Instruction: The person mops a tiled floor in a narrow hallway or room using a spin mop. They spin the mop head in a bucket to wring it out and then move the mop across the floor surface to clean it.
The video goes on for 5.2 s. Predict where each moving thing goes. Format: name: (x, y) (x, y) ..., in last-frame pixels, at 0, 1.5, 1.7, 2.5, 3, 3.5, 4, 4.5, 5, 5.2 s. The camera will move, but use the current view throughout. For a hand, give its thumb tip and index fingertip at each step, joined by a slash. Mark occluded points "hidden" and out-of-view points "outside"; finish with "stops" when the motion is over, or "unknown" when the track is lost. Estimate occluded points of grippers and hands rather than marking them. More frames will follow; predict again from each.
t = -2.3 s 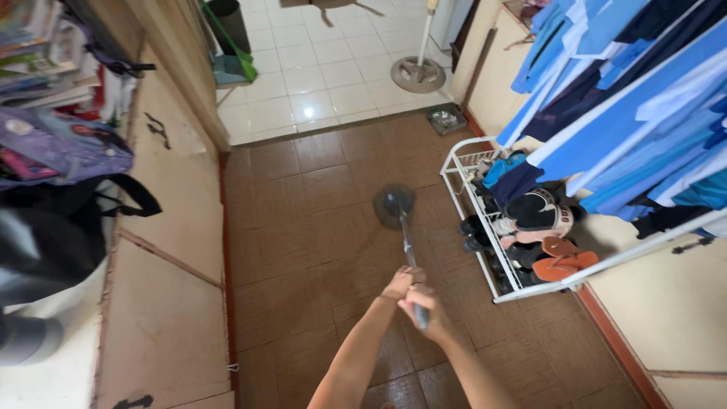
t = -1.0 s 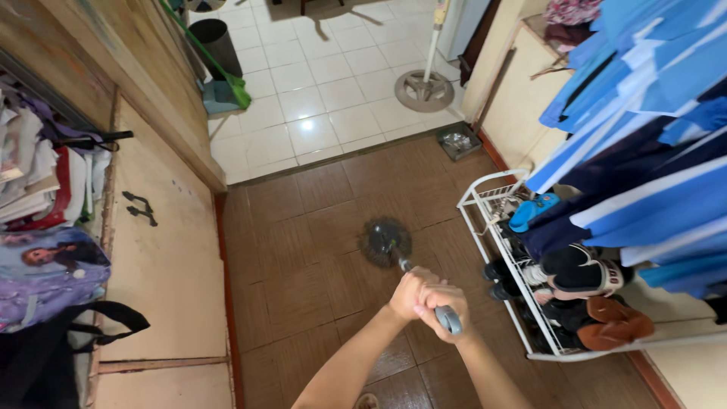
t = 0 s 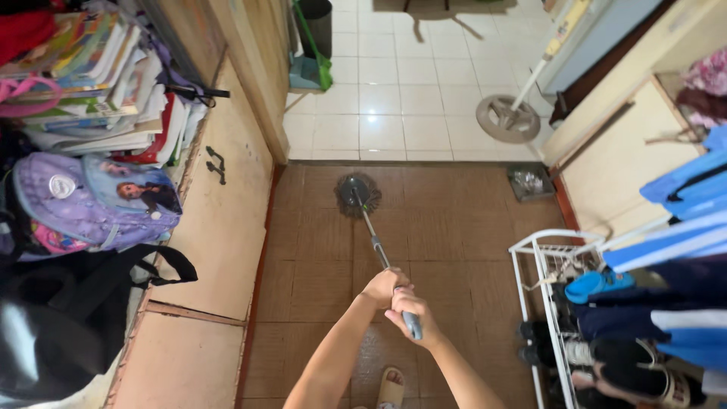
spin mop with gray head and metal handle: (376, 244) (311, 227) (324, 239) (338, 227) (348, 221) (358, 224) (349, 231) (367, 246) (399, 334) (407, 328)
left hand: (414, 287)/(408, 290) (347, 254)/(335, 259) (366, 263)/(352, 271) (380, 257)/(365, 264) (386, 260)/(384, 257) (380, 276)/(372, 274) (382, 267)/(369, 273) (391, 295)/(385, 292) (448, 392)/(442, 378) (441, 383)/(430, 378)
right hand: (387, 311)/(399, 312) (307, 279)/(320, 280) (321, 277)/(333, 286) (343, 262)/(352, 271) (357, 247)/(363, 256) (332, 282)/(347, 288) (340, 275)/(352, 285) (353, 305)/(368, 311) (426, 383)/(435, 398) (416, 399)/outside

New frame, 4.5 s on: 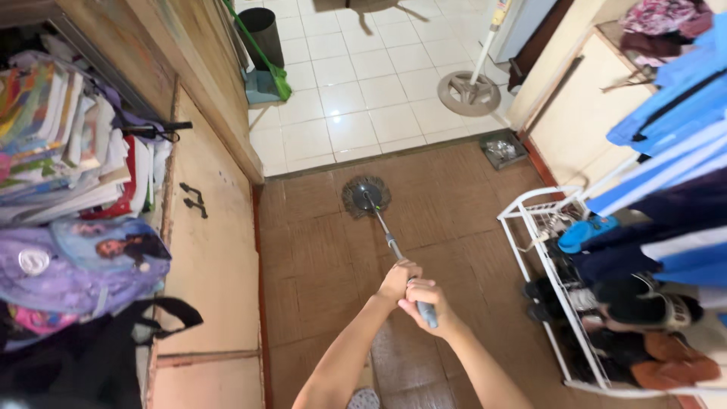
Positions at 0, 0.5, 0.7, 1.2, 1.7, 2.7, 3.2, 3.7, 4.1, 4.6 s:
spin mop with gray head and metal handle: (392, 242) (453, 315) (453, 309) (478, 328) (455, 236) (468, 218) (506, 219) (495, 201) (470, 173) (515, 167)
left hand: (421, 283)/(415, 282) (507, 357)/(498, 346) (492, 352)/(480, 351) (511, 364)/(500, 354) (479, 269)/(466, 274) (497, 257)/(481, 258) (520, 262)/(511, 261) (514, 244)/(501, 240) (480, 229)/(465, 224) (515, 194)/(504, 201)
right hand: (399, 300)/(415, 302) (495, 352)/(506, 364) (484, 371)/(492, 381) (503, 373)/(518, 385) (462, 285)/(474, 291) (478, 266)/(494, 276) (496, 265)/(505, 270) (506, 229)/(521, 240) (458, 217)/(468, 220) (498, 171)/(502, 182)

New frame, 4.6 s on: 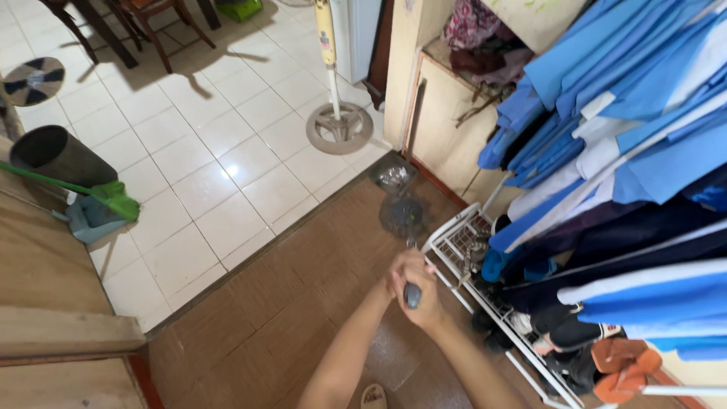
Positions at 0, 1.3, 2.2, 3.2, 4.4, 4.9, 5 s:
spin mop with gray head and metal handle: (410, 243) (412, 242) (331, 220) (340, 107) (385, 117) (405, 172) (406, 180)
long-handled metal dustpan: (393, 174) (393, 174) (393, 174) (393, 174) (385, 175) (391, 222) (396, 232)
left hand: (423, 258)/(416, 269) (453, 256)/(440, 268) (365, 251)/(358, 260) (377, 114)/(372, 109) (381, 106)/(381, 95) (406, 158)/(421, 148) (409, 168)/(428, 163)
right hand: (396, 276)/(405, 287) (428, 272)/(441, 282) (333, 280)/(346, 283) (353, 92)/(364, 94) (388, 108)/(396, 106) (402, 166)/(410, 161) (402, 174)/(411, 170)

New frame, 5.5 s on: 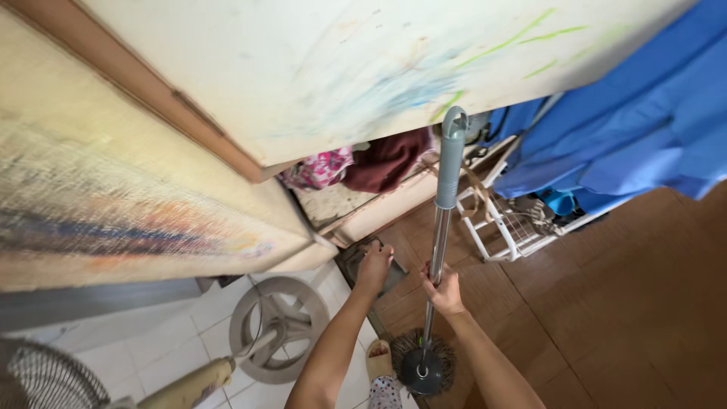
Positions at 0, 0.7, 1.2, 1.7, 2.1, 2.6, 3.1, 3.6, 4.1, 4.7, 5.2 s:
spin mop with gray head and metal handle: (435, 273) (444, 240) (439, 234) (439, 282) (429, 390) outside outside outside outside outside outside
long-handled metal dustpan: (375, 270) (384, 212) (397, 213) stops
left hand: (388, 256)/(388, 252) (394, 176)/(394, 172) (400, 196)/(409, 166) (433, 305)/(427, 294) (454, 397)/(448, 367) outside outside outside outside outside outside
right hand: (423, 274)/(425, 271) (427, 238)/(429, 246) (423, 235)/(425, 239) (425, 276)/(430, 289) outside/(465, 396) outside outside outside outside outside outside

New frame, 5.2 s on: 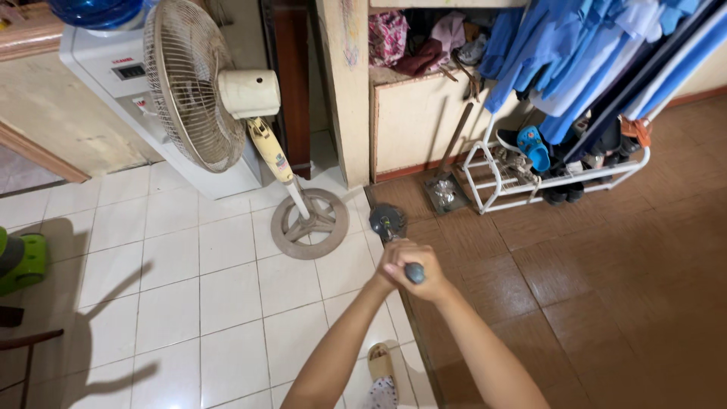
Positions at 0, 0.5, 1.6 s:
spin mop with gray head and metal handle: (396, 244) (345, 232) (267, 280)
left hand: (424, 268)/(413, 264) (365, 231)/(365, 224) (263, 268)/(256, 272)
right hand: (386, 269)/(406, 276) (326, 245)/(329, 241) (265, 285)/(271, 274)

